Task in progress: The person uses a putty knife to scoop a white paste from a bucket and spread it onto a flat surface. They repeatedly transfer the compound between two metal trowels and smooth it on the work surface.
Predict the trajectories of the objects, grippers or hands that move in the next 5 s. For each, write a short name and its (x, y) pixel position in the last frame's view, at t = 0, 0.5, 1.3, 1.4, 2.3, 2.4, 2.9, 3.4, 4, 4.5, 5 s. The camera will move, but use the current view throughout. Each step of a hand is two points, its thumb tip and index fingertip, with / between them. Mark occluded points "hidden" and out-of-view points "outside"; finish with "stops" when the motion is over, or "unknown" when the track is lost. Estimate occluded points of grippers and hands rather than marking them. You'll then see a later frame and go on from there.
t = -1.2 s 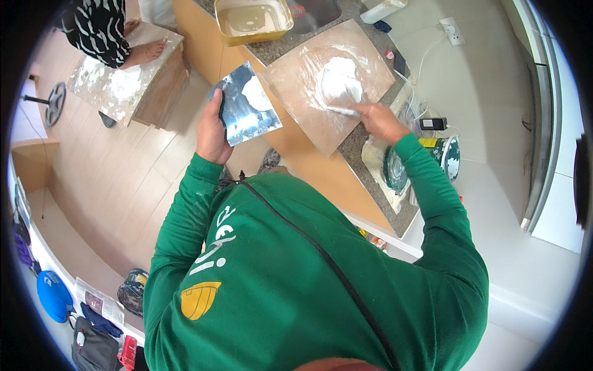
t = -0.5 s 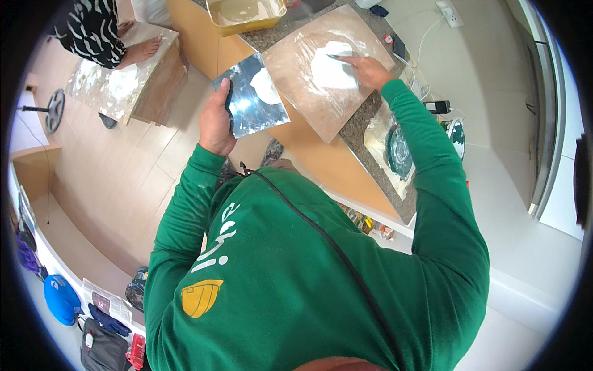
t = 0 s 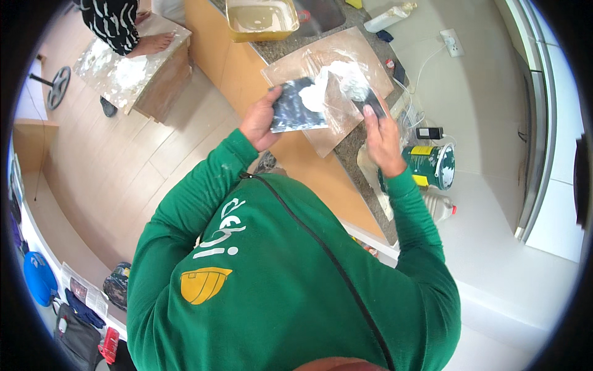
large metal putty scraper: (298, 104) (314, 112) (265, 102) (262, 102) (258, 100) (264, 100) (310, 102) (267, 108) (67, 178) (28, 182) hidden
small dark metal putty scraper: (363, 96) (344, 115) (346, 122) (330, 137) (334, 83) (331, 89) (375, 92) (308, 93) (117, 147) (52, 105) (55, 54)
left hand: (278, 87)/(295, 89) (295, 92)/(315, 96) (234, 88)/(252, 87) (231, 87)/(249, 87) (226, 83)/(247, 83) (233, 85)/(253, 85) (289, 88)/(304, 83) (233, 103)/(257, 89) (52, 203)/(53, 180) (22, 202)/(22, 185) unknown
right hand: (367, 111)/(363, 86) (361, 137)/(343, 114) (356, 123)/(351, 118) (338, 138)/(334, 133) (344, 94)/(337, 80) (346, 102)/(336, 91) (369, 109)/(370, 86) (328, 101)/(305, 93) (113, 137)/(116, 136) (50, 93)/(52, 101) (56, 43)/(57, 47)

